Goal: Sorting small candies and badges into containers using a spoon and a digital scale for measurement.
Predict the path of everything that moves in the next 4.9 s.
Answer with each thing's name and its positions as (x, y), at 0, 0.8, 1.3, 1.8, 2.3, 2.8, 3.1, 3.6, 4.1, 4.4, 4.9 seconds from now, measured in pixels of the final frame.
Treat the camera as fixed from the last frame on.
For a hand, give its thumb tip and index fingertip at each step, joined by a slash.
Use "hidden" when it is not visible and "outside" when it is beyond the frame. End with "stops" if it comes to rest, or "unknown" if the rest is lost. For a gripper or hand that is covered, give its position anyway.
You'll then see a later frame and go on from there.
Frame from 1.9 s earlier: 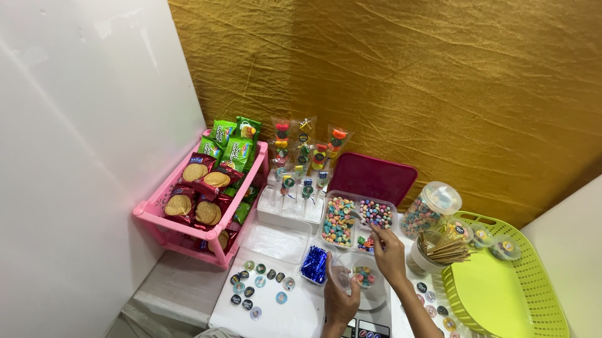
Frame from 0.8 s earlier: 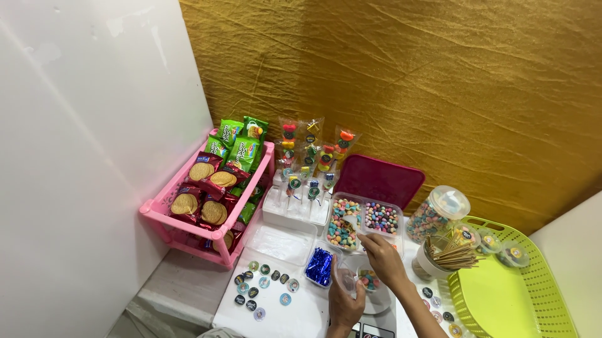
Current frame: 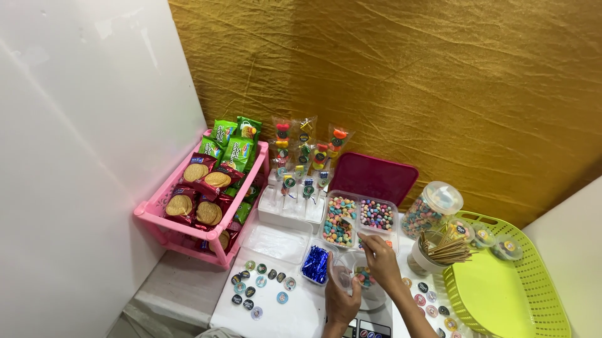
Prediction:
metal spoon: (357, 231) (360, 240) (360, 239) (362, 235) (364, 236) (367, 235) (367, 234) (369, 233) (369, 232) (362, 229) (367, 231)
right hand: (363, 244)/(359, 234) (370, 256)/(366, 244) (365, 247)/(364, 237) (367, 241)/(367, 232) (374, 241)/(371, 235) (379, 241)/(375, 236) (381, 241)/(376, 236) (385, 238)/(380, 233) (384, 238)/(380, 233) (373, 232)/(369, 228) (381, 233)/(376, 230)

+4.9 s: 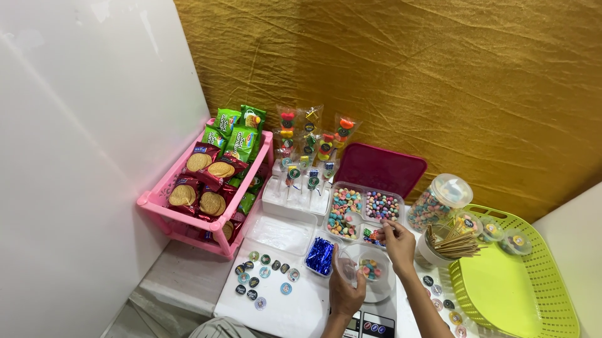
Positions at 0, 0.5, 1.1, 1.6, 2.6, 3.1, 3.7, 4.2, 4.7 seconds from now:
metal spoon: (373, 223) (365, 220) (361, 220) (360, 220) (365, 224) (362, 222) (360, 220) (381, 233) (403, 271)
right hand: (386, 225)/(382, 221) (371, 220)/(370, 216) (367, 223)/(365, 220) (368, 223)/(366, 218) (377, 229)/(374, 226) (369, 226)/(368, 222) (370, 224)/(368, 221) (395, 242)/(391, 235) (416, 293)/(419, 281)

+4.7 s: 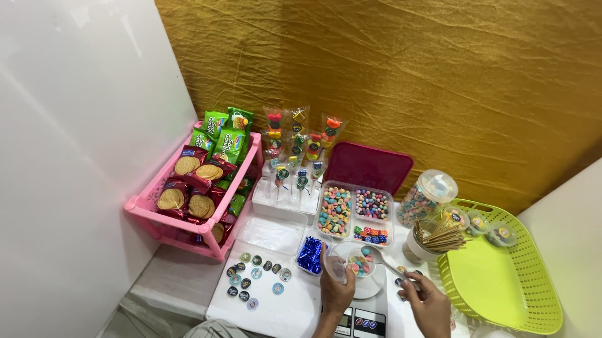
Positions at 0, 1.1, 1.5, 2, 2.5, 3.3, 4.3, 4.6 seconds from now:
metal spoon: (391, 266) (390, 270) (381, 264) (377, 264) (391, 246) (362, 210) (358, 211) (359, 214)
right hand: (404, 286)/(406, 274) (404, 284)/(408, 273) (394, 281)/(394, 268) (390, 281)/(387, 269) (411, 253)/(407, 242) (369, 215)/(365, 208) (369, 209)/(366, 207) (377, 212)/(370, 211)

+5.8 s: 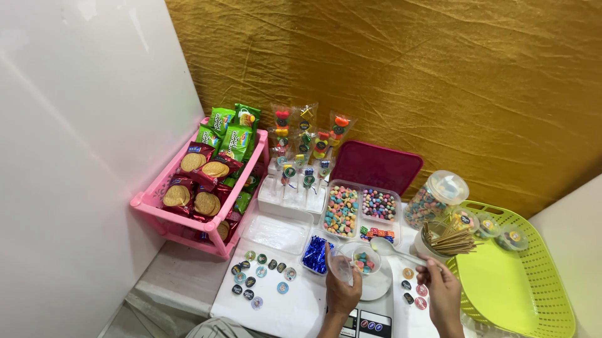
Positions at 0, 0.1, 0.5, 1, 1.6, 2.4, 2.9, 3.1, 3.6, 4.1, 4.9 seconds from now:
metal spoon: (403, 254) (400, 261) (394, 267) (379, 270) (397, 254) (359, 224) (361, 222) (361, 223) (362, 223) (361, 223) (396, 253)
right hand: (431, 263)/(420, 256) (425, 270)/(416, 261) (411, 280)/(404, 270) (396, 287)/(389, 278) (412, 267)/(408, 255) (364, 227)/(361, 221) (367, 223)/(362, 220) (371, 222)/(365, 219) (375, 224)/(366, 221) (376, 223)/(367, 221) (421, 260)/(411, 252)

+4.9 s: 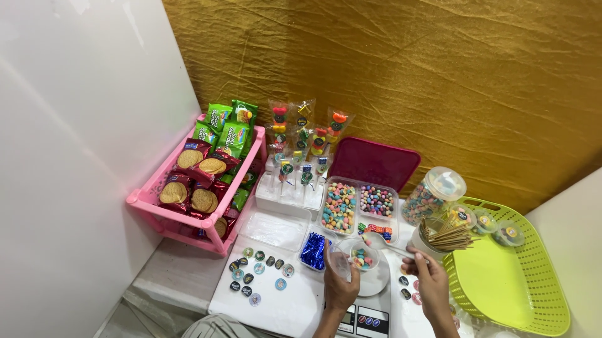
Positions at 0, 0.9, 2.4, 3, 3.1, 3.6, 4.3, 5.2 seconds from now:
metal spoon: (393, 249) (377, 264) (361, 202) (355, 201) (353, 203) (362, 210) (364, 216) (364, 220)
right hand: (418, 256)/(408, 249) (394, 283)/(387, 271) (365, 214)/(363, 203) (361, 213)/(358, 202) (358, 214)/(354, 205) (371, 216)/(367, 209) (373, 219)/(369, 213) (379, 221)/(371, 218)

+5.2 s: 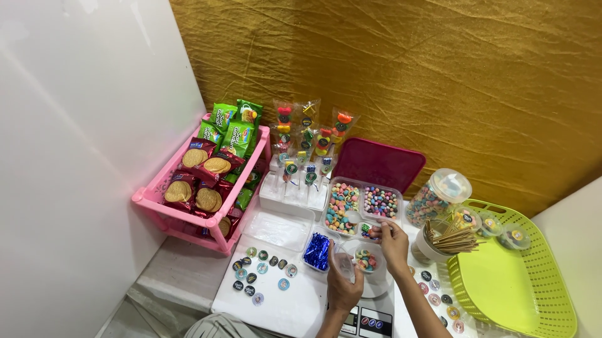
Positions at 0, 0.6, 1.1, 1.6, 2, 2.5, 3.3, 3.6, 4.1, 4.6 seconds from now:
metal spoon: (370, 222) (368, 222) (360, 221) (365, 223) (361, 223) (363, 222) (396, 260) (391, 260) (394, 240) (355, 224)
right hand: (384, 223)/(376, 220) (384, 224)/(376, 221) (370, 223)/(365, 218) (382, 223)/(374, 221) (375, 224)/(368, 219) (383, 223)/(375, 221) (416, 271)/(409, 259) (409, 276)/(403, 264) (411, 250)/(405, 239) (365, 231)/(359, 222)

